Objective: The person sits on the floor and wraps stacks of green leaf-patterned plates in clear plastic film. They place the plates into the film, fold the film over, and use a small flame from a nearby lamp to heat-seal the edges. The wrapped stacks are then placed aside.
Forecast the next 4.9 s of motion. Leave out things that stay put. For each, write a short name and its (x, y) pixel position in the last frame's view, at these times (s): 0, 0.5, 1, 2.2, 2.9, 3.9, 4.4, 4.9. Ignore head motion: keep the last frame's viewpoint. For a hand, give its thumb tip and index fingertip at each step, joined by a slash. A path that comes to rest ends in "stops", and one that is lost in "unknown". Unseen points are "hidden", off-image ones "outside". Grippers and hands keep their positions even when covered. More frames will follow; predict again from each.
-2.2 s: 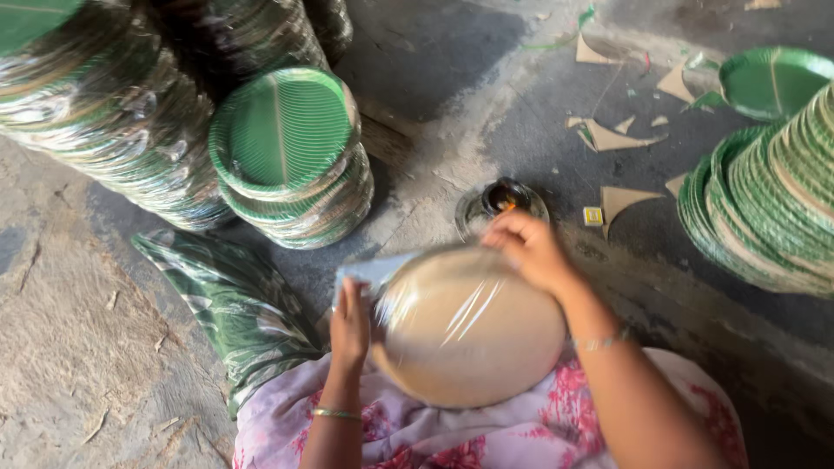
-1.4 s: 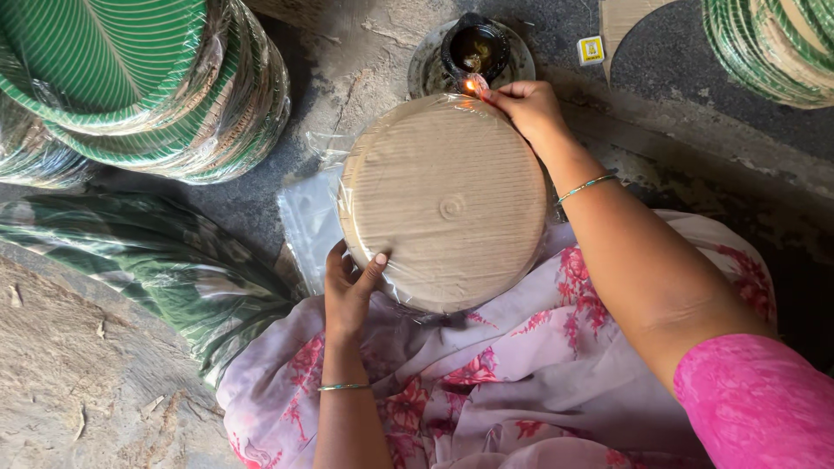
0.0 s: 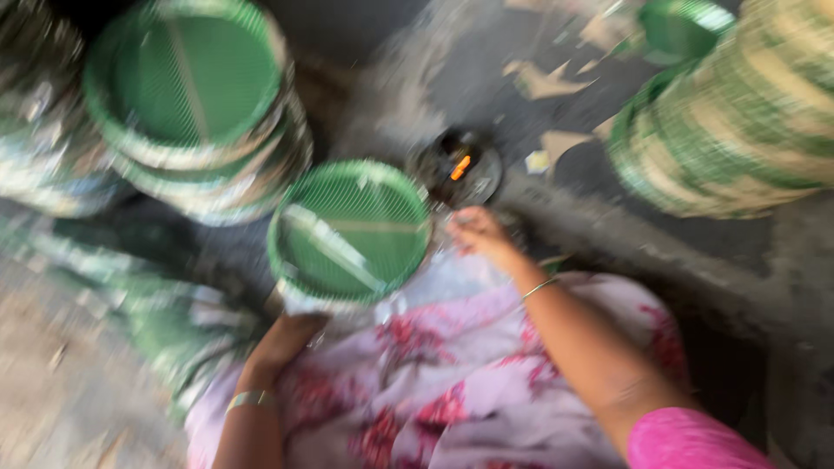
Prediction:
plastic-wrapped stack of green plates: (349, 232) (349, 232) (331, 269) (412, 270) (417, 298) (367, 271) hidden hidden
left hand: (329, 315)/(333, 309) (304, 315)/(305, 315) (235, 231)/(229, 226) (318, 228)/(316, 240) (377, 201)/(368, 205) (318, 303)/(255, 256) (238, 268)/(166, 259) (256, 250)/(207, 243)
right hand: (439, 224)/(444, 209) (435, 268)/(440, 273) (463, 172)/(454, 177) (457, 184)/(469, 179) (428, 227)/(430, 219) (451, 247)/(433, 213) unknown

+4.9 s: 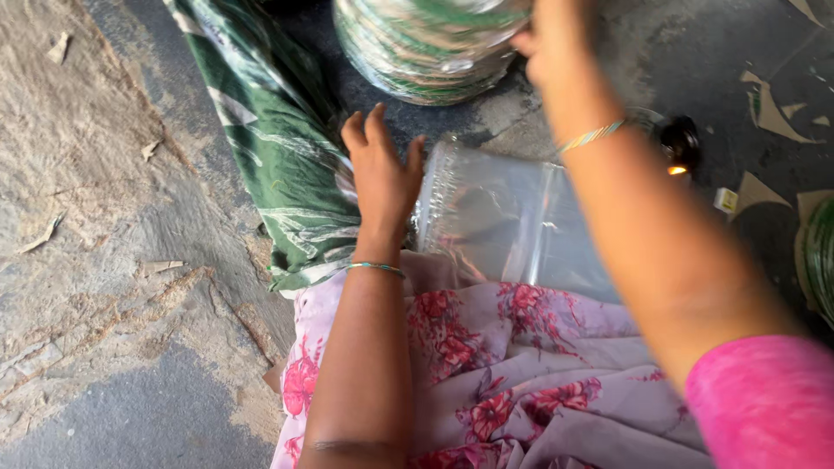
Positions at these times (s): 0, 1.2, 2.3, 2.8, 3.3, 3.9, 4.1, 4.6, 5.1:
unwrapped bunch of green leaf-patterned plates: outside outside outside outside (633, 417) (596, 392) (615, 390) (646, 381) (713, 391)
left hand: (421, 140)/(376, 104) (721, 461)/(747, 457) (602, 349)/(591, 336) (558, 330)/(564, 318) (532, 315)/(537, 304) (548, 304)/(552, 296) (554, 305)/(558, 296) (557, 298)/(561, 291) (528, 291)/(528, 284)

